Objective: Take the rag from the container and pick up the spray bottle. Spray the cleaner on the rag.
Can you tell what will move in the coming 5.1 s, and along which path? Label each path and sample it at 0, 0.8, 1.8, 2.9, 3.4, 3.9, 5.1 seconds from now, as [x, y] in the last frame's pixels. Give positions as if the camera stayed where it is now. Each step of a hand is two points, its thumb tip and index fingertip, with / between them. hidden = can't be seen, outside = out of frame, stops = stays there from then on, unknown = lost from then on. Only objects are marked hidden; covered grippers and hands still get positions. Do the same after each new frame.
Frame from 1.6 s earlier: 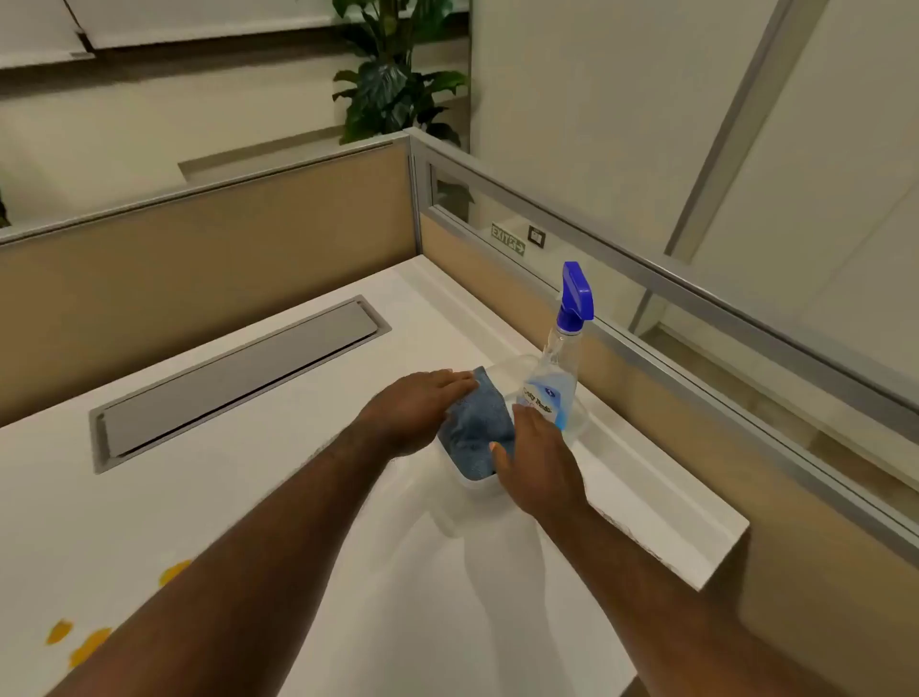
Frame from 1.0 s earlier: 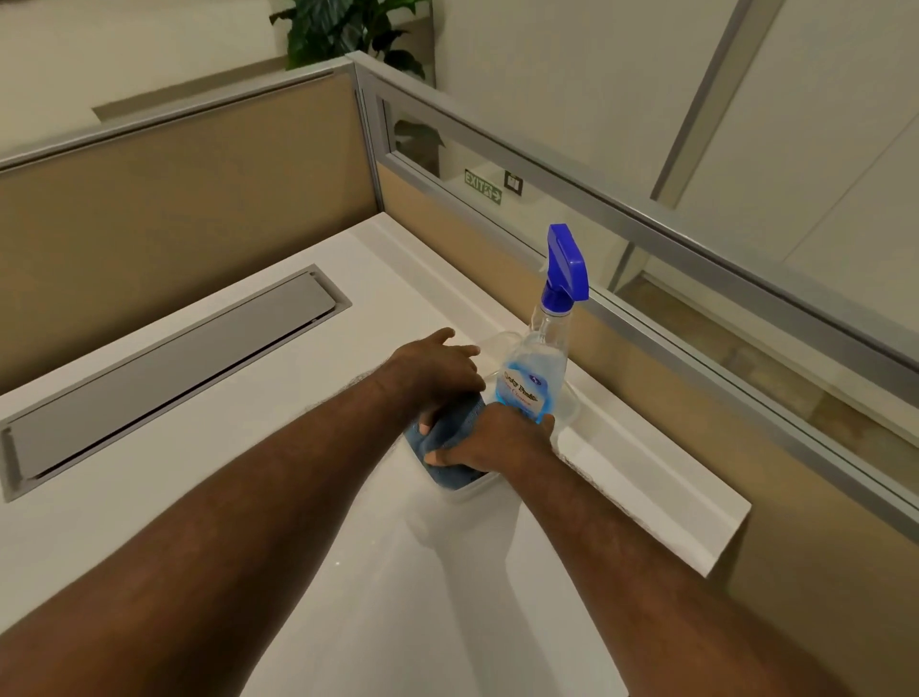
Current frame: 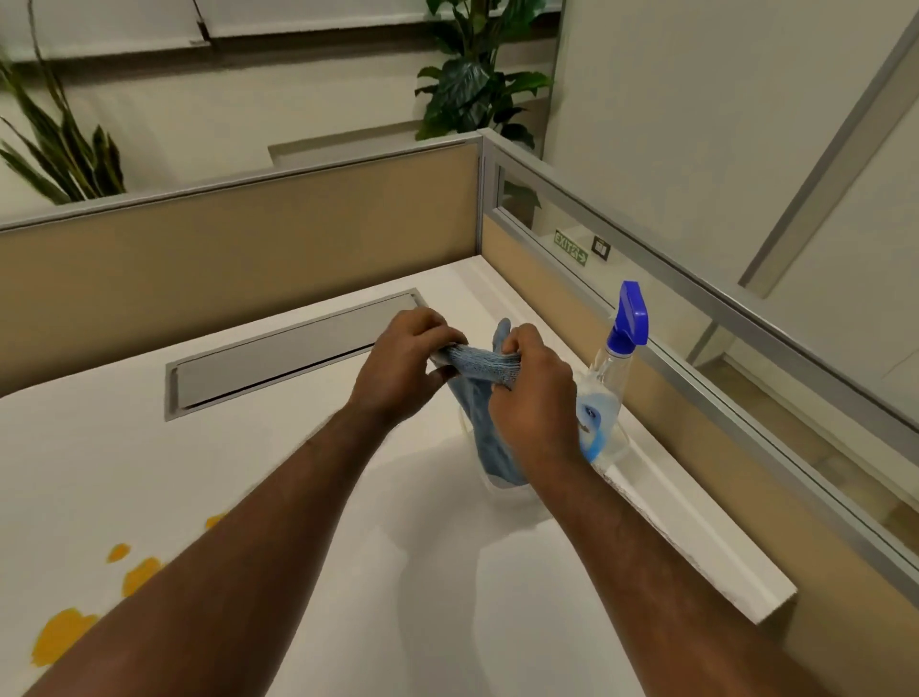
blue rag: [484, 402] [396, 487] [342, 416] [288, 342] [277, 347] [286, 354] [233, 464]
spray bottle with blue nozzle: [606, 385] [606, 385] [591, 391] [412, 464] [401, 480] [402, 477] [400, 470]
left hand: [457, 372]/[462, 339] [374, 424]/[372, 405] [285, 379]/[309, 371] [242, 304]/[259, 294] [232, 316]/[252, 304] [237, 323]/[260, 310] [152, 448]/[184, 429]
right hand: [482, 372]/[507, 341] [312, 389]/[336, 319] [579, 339]/[592, 342] [326, 377]/[352, 386] [308, 399]/[334, 403] [314, 397]/[335, 395] [354, 414]/[372, 405]

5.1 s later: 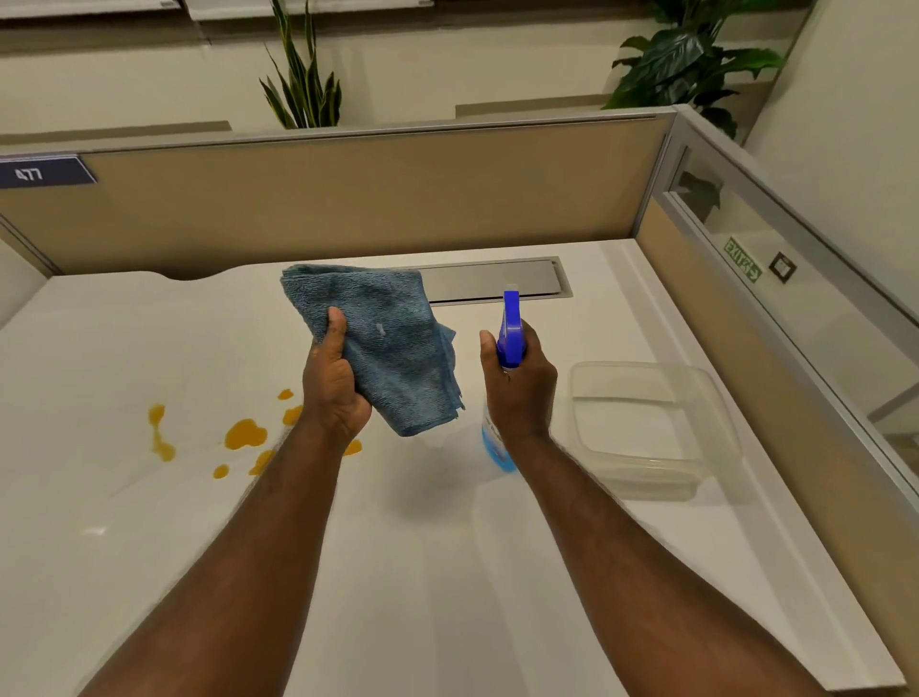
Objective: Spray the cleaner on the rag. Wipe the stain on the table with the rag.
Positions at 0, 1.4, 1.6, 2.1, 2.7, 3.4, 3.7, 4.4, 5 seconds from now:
blue rag: [385, 345] [185, 432] [145, 414] [141, 374] [267, 343] [357, 421] [366, 425] [346, 409] [232, 385]
left hand: [340, 311]/[361, 307] [114, 395]/[159, 371] [76, 381]/[121, 359] [85, 309]/[120, 310] [161, 351]/[167, 336] [124, 475]/[107, 428] [115, 482]/[104, 439] [114, 479]/[111, 440] [96, 476]/[96, 440]
right hand: [485, 333]/[500, 333] [196, 371]/[215, 342] [160, 357]/[169, 333] [158, 304]/[175, 284] [277, 314]/[276, 310] [333, 400]/[348, 407] [320, 423]/[351, 403] [295, 400]/[320, 373] [172, 384]/[196, 359]

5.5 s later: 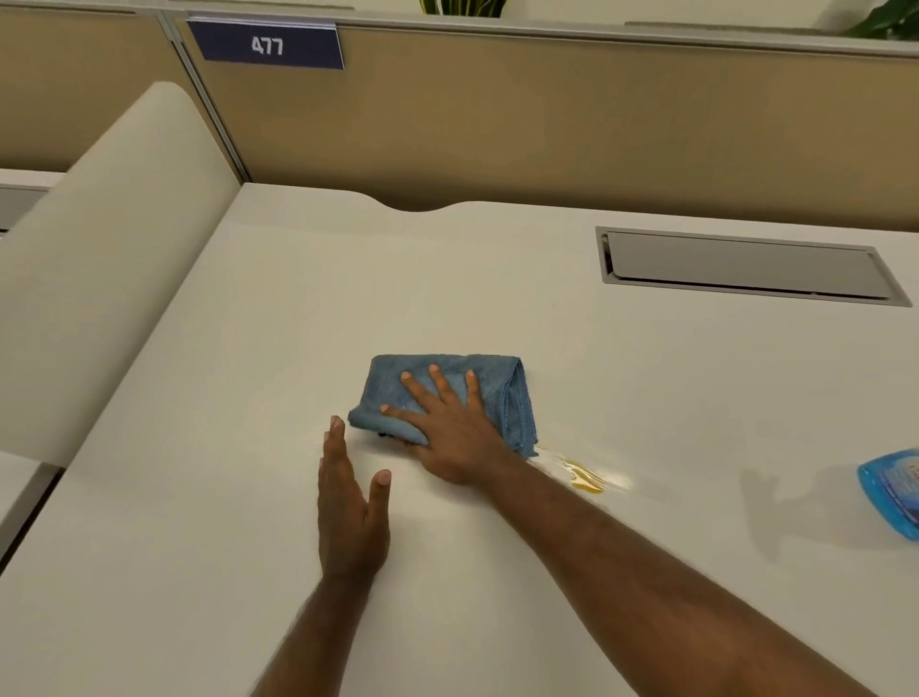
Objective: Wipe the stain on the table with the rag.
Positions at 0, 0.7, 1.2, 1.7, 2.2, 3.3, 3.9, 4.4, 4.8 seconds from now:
blue rag: [448, 400] [659, 445] [762, 532] [698, 514] [696, 512] [769, 488] [509, 485] [698, 494] [685, 548]
left hand: [380, 463]/[339, 419] [444, 495]/[411, 434] [452, 516]/[418, 453] [446, 522]/[417, 455] [431, 523]/[404, 455] [438, 526]/[409, 458] [433, 524]/[404, 457] [429, 525]/[398, 457] [417, 522]/[387, 454]
right hand: [399, 438]/[386, 405] [641, 490]/[621, 442] [689, 534]/[698, 485] [660, 503]/[700, 459] [640, 499]/[700, 454] [724, 467]/[775, 454] [469, 496]/[493, 455] [664, 491]/[689, 472] [654, 539]/[681, 515]

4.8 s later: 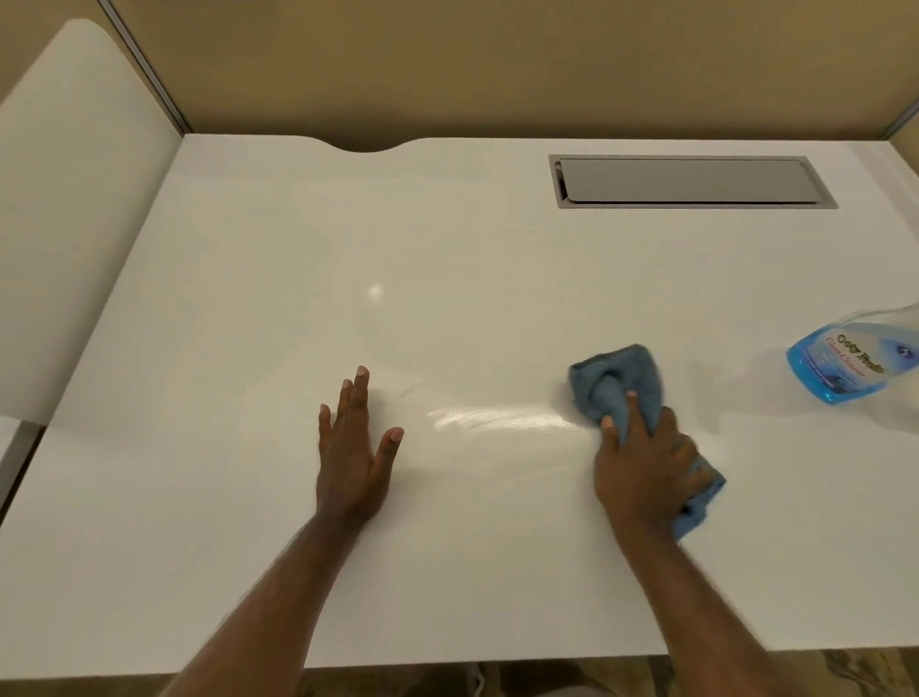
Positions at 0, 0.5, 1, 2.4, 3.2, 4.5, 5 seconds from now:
blue rag: [639, 428] [373, 407] [589, 345] [382, 432] [418, 275] [572, 409] [771, 492]
left hand: [397, 423]/[364, 373] [310, 431]/[279, 383] [405, 414]/[378, 359] [303, 395]/[272, 333] [388, 373]/[358, 334] [522, 370]/[544, 373] [721, 455]/[733, 404]
right hand: [611, 424]/[635, 403] [357, 418]/[366, 377] [569, 348]/[587, 328] [348, 471]/[365, 426] [407, 284]/[418, 256] [601, 372]/[546, 370] [813, 500]/[807, 442]

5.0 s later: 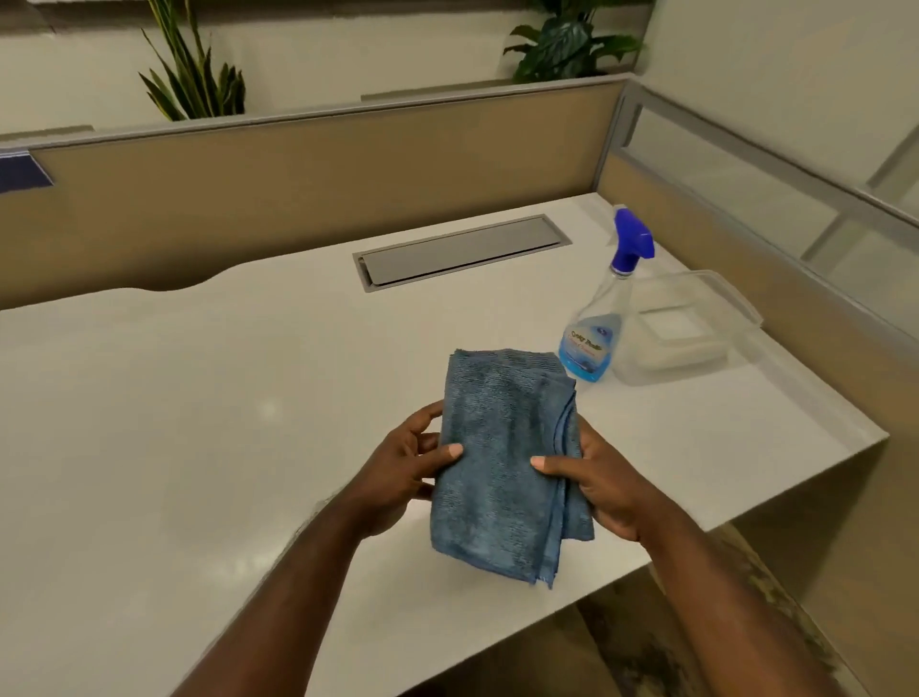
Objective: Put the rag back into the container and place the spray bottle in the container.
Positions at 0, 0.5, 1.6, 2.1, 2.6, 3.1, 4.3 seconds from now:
blue rag: [507, 460] [754, 451] [692, 274] [669, 300] [657, 303] [665, 308] [656, 328]
spray bottle with blue nozzle: [603, 309] [603, 309] [603, 309] [603, 309] [603, 309] [603, 309] [724, 217]
left hand: [460, 445]/[463, 404] [709, 408]/[708, 405] [674, 272]/[674, 251] [667, 269]/[657, 269] [656, 295]/[645, 282] [668, 295]/[644, 286] [633, 372]/[597, 342]
right hand: [533, 454]/[527, 414] [849, 407]/[788, 412] [686, 299]/[678, 290] [663, 335]/[642, 329] [661, 324]/[646, 304] [671, 309]/[658, 304] [717, 226]/[736, 210]

